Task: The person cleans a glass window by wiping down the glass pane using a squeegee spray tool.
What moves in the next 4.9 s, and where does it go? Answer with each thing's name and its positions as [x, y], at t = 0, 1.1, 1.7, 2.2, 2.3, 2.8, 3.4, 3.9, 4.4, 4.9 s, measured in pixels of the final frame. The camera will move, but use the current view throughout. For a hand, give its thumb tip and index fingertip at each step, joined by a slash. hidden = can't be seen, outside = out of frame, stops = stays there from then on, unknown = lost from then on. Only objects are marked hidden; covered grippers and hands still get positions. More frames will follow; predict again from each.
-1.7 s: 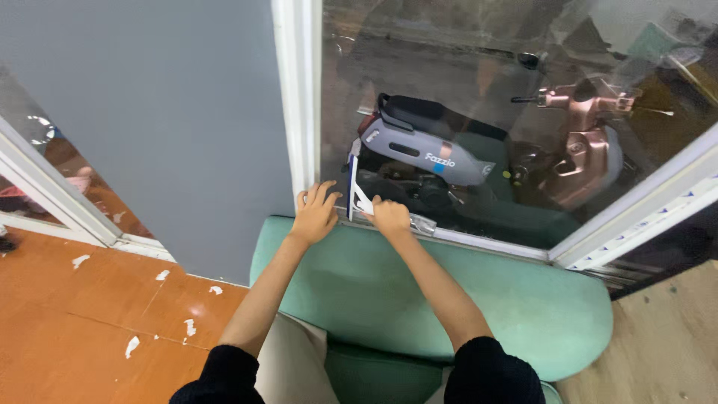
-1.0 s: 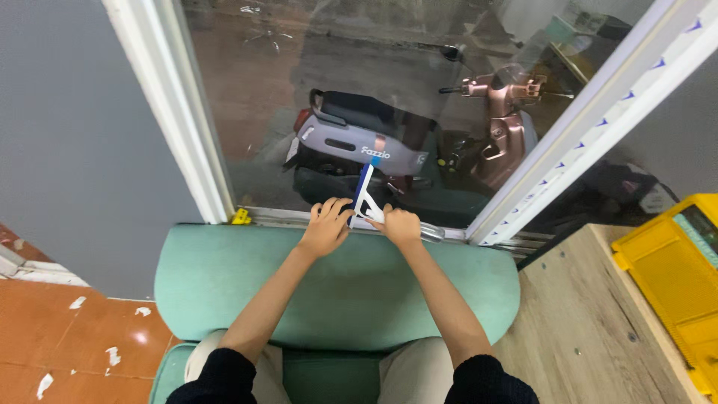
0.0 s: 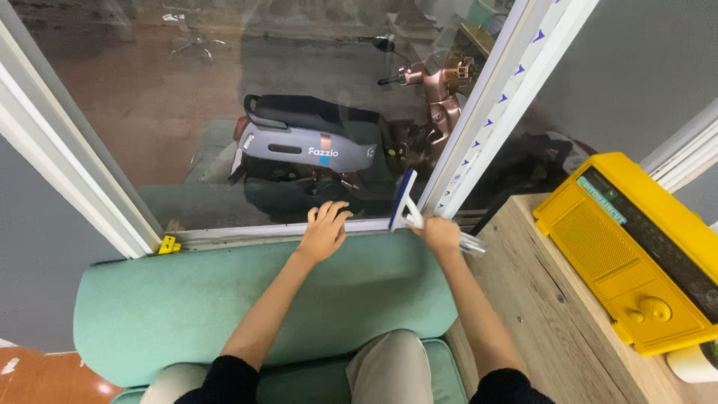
white and blue spray squeegee with clear bottle handle: [421, 222] [416, 224] [313, 269] [312, 266] [313, 263] [321, 264] [330, 274] [372, 157] outside outside
left hand: [341, 230]/[348, 215] [337, 241]/[344, 226] [270, 281]/[269, 258] [279, 263]/[273, 249] [283, 262]/[276, 249] [296, 250]/[289, 247] [287, 283]/[292, 279] [318, 177]/[326, 176] [518, 0]/[517, 68] outside
right hand: [408, 228]/[429, 224] [401, 227]/[422, 226] [301, 269]/[306, 277] [299, 262]/[304, 273] [302, 258]/[305, 271] [309, 257]/[319, 267] [317, 267]/[317, 285] [371, 134]/[351, 168] outside outside

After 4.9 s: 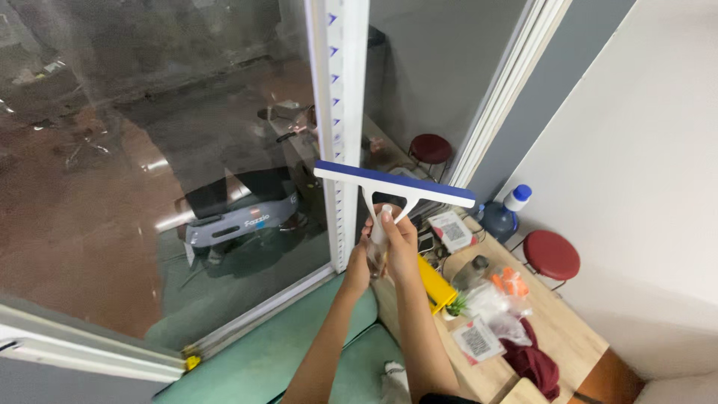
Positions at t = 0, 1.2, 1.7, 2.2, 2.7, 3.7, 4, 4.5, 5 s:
white and blue spray squeegee with clear bottle handle: [383, 228] [487, 75] [460, 62] [443, 61] [468, 52] [525, 26] [523, 21] [545, 7] [493, 43]
left hand: [363, 234]/[384, 241] [433, 73]/[423, 66] [440, 92]/[447, 105] [425, 93]/[430, 110] [472, 65]/[458, 37] [538, 22]/outside [537, 17]/outside [555, 9]/outside [499, 43]/[501, 23]
right hand: [386, 213]/[374, 210] [498, 45]/[479, 83] [490, 21]/[467, 63] [474, 24]/[451, 70] [499, 31]/[446, 57] [527, 140]/[506, 144] [522, 122]/[512, 124] [549, 102]/[539, 105] [526, 136]/[516, 138]

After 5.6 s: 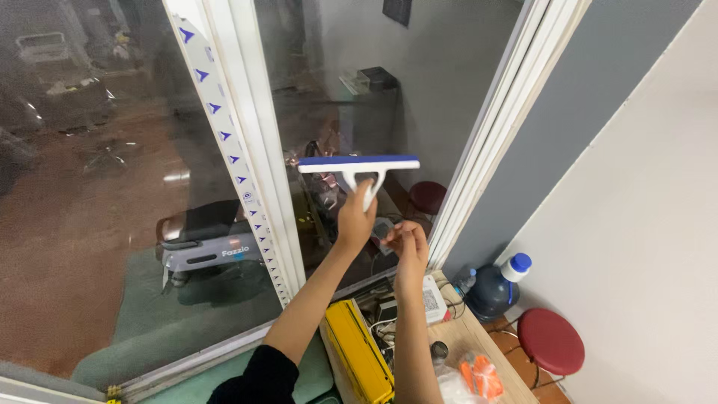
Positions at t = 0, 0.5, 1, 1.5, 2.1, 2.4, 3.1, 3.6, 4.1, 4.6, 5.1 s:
white and blue spray squeegee with clear bottle handle: [366, 195] [417, 236] [390, 215] [368, 93] [354, 38] [361, 64] [357, 143] [359, 165] [380, 30] [357, 91] [360, 169]
left hand: [373, 197]/[369, 181] [424, 241]/[425, 224] [397, 225]/[389, 201] [303, 128]/[288, 96] [312, 125]/[290, 89] [315, 119]/[288, 82] [308, 122]/[287, 94] [306, 121]/[286, 96] [306, 123]/[287, 100] [302, 129]/[280, 97] [328, 126]/[311, 103]
right hand: [407, 228]/[397, 231] [461, 251]/[452, 251] [375, 258]/[385, 239] [352, 135]/[357, 131] [334, 77]/[342, 80] [339, 102]/[346, 106] [340, 163]/[346, 166] [347, 182]/[350, 182] [370, 54]/[384, 33] [338, 80]/[353, 83] [345, 163]/[354, 163]

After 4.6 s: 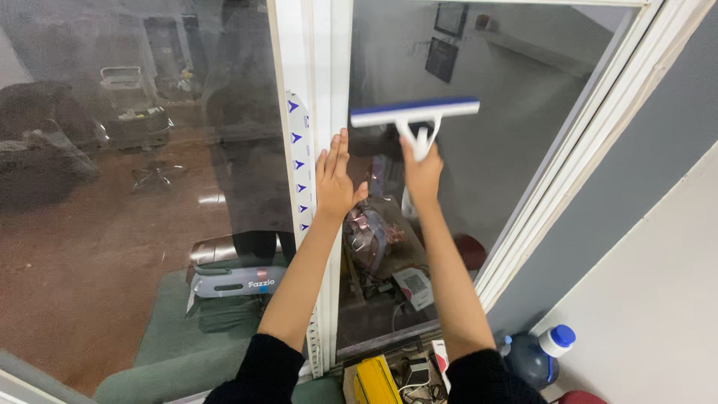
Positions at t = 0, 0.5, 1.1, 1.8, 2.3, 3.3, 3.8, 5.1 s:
white and blue spray squeegee with clear bottle handle: [421, 148] [412, 221] [479, 69] [452, 180] [448, 60] [482, 163] [524, 98] [577, 82]
left hand: [367, 182]/[346, 149] [390, 179]/[375, 156] [391, 187]/[368, 168] [381, 175]/[363, 152] [356, 158]/[344, 135] [415, 176]/[411, 157] [421, 187]/[413, 165] [447, 195]/[443, 167]
right hand: [404, 137]/[416, 140] [397, 213]/[405, 213] [461, 58]/[469, 76] [435, 172]/[448, 181] [431, 46]/[437, 71] [469, 157]/[479, 160] [510, 88]/[518, 98] [565, 80]/[580, 74]

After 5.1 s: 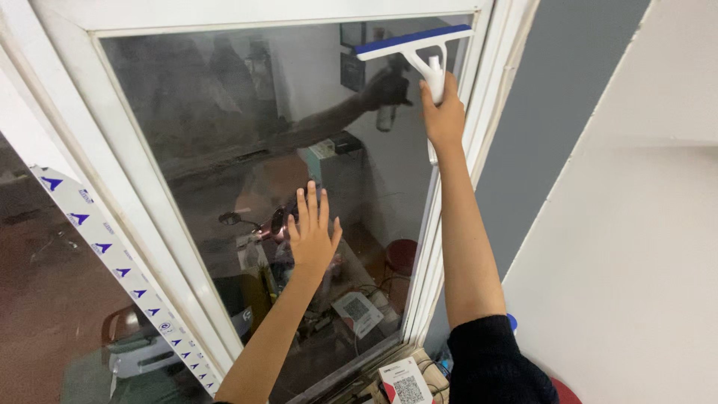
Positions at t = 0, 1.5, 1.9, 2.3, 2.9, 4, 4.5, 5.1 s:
white and blue spray squeegee with clear bottle handle: [435, 83] [408, 222] [355, 231] [279, 264] [281, 293] [295, 275] [320, 299] [421, 270]
left hand: [334, 218]/[321, 190] [273, 278]/[274, 277] [229, 298]/[224, 299] [207, 319]/[194, 319] [191, 355]/[176, 346] [222, 328]/[214, 321] [253, 336]/[247, 327] [304, 331]/[301, 322]
right hand: [423, 82]/[438, 75] [402, 215]/[396, 226] [346, 226]/[338, 239] [267, 262]/[275, 272] [269, 296]/[287, 300] [285, 275]/[297, 267] [310, 301]/[321, 293] [432, 260]/[421, 262]

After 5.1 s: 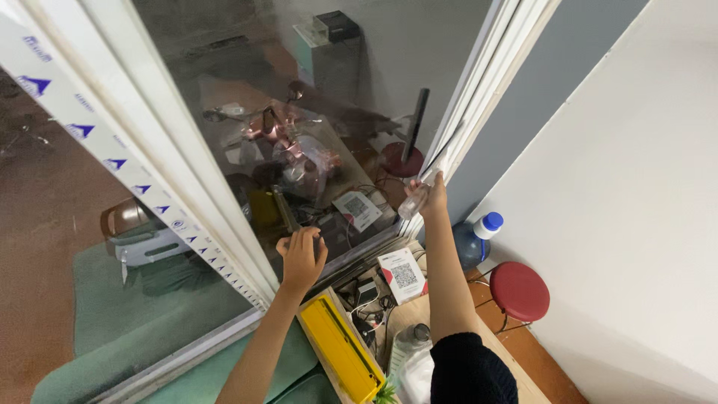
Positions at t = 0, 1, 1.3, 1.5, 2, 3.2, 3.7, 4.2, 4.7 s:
white and blue spray squeegee with clear bottle handle: [429, 183] [310, 235] [320, 232] [355, 202] [312, 212] [414, 220] [423, 192] [362, 221] [266, 274]
left hand: [320, 241]/[317, 232] [267, 251]/[260, 240] [256, 259]/[250, 250] [253, 263]/[246, 255] [233, 265]/[227, 258] [315, 271]/[311, 263] [311, 269]/[308, 261] [284, 273]/[280, 265] [213, 321]/[209, 313]
right hand: [441, 173]/[429, 175] [302, 238]/[306, 246] [314, 236]/[315, 244] [348, 200]/[345, 206] [301, 215]/[305, 221] [413, 225]/[405, 227] [419, 196]/[417, 200] [352, 226]/[350, 226] [254, 291]/[255, 293]

